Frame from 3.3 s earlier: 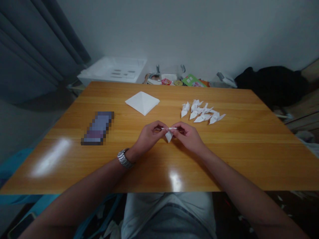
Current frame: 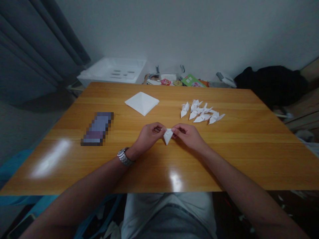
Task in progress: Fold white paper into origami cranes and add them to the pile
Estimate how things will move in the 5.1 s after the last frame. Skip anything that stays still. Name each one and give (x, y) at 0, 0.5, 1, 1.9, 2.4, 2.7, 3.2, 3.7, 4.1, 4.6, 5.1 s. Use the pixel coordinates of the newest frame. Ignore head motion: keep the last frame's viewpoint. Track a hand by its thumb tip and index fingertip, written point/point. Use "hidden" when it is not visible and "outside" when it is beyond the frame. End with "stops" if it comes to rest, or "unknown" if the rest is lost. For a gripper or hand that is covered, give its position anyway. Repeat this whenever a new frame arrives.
left hand: (167, 130)/(166, 132) (168, 132)/(167, 134) (169, 133)/(167, 134) (167, 137)/(165, 133) (167, 137)/(167, 132) (166, 137)/(168, 130) (167, 132)/(165, 133) (163, 135)/(166, 130) stops
right hand: (172, 130)/(172, 134) (170, 132)/(170, 135) (170, 132)/(170, 135) (172, 134)/(174, 134) (171, 136)/(169, 133) (171, 136)/(169, 131) (171, 136)/(168, 132) (171, 136)/(168, 131) (172, 133)/(172, 134) (174, 136)/(174, 137) (174, 136)/(172, 136)

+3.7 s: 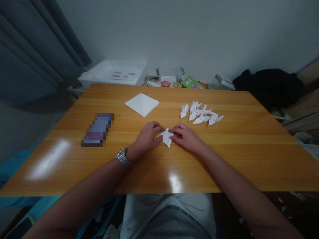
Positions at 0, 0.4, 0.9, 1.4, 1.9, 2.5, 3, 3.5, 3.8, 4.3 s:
left hand: (163, 136)/(165, 131) (163, 136)/(165, 132) (162, 136)/(166, 132) (163, 137)/(166, 132) (164, 137)/(168, 135) (164, 137)/(168, 135) (165, 139)/(167, 139) (167, 145)/(169, 142) stops
right hand: (171, 137)/(168, 132) (172, 134)/(172, 135) (174, 138)/(174, 138) (174, 138)/(172, 137) (172, 141)/(170, 140) (172, 145)/(169, 143) (172, 145)/(170, 143) (173, 144)/(170, 142) stops

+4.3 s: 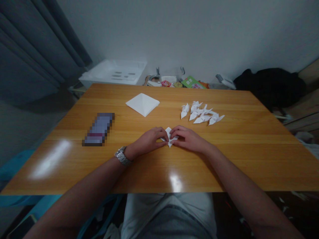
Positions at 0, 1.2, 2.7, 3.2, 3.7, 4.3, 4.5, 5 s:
left hand: (169, 143)/(169, 142) (167, 140)/(169, 135) (166, 131)/(166, 131) (166, 127)/(166, 123) (163, 128)/(164, 126) (162, 132)/(162, 129) (165, 133)/(165, 130) (166, 130)/(167, 130)
right hand: (172, 142)/(171, 141) (173, 138)/(170, 138) (172, 132)/(172, 131) (172, 133)/(169, 126) (171, 133)/(169, 125) (175, 135)/(175, 136) (174, 134)/(172, 132) (171, 133)/(168, 130)

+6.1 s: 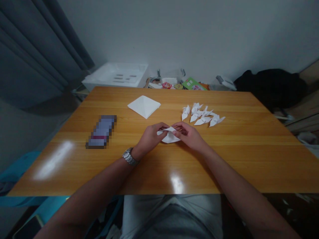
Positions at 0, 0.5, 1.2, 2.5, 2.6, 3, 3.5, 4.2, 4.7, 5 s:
partly folded white origami paper: (169, 135) (173, 135) (172, 137) (174, 139) (173, 139) (172, 140) (172, 143) stops
left hand: (168, 132)/(170, 129) (173, 133)/(172, 129) (170, 132)/(169, 131) (171, 133)/(170, 134) (170, 132)/(170, 134) (170, 132)/(169, 135) (171, 136)/(170, 137) (170, 136)/(170, 137) (171, 135)/(170, 136) (171, 133)/(170, 134)
right hand: (173, 132)/(172, 128) (174, 134)/(173, 130) (174, 135)/(173, 131) (177, 132)/(175, 133) (177, 132)/(174, 133) (178, 130)/(180, 139) (175, 136)/(173, 138) (175, 136)/(174, 141) (176, 136)/(175, 140) (176, 134)/(175, 138)

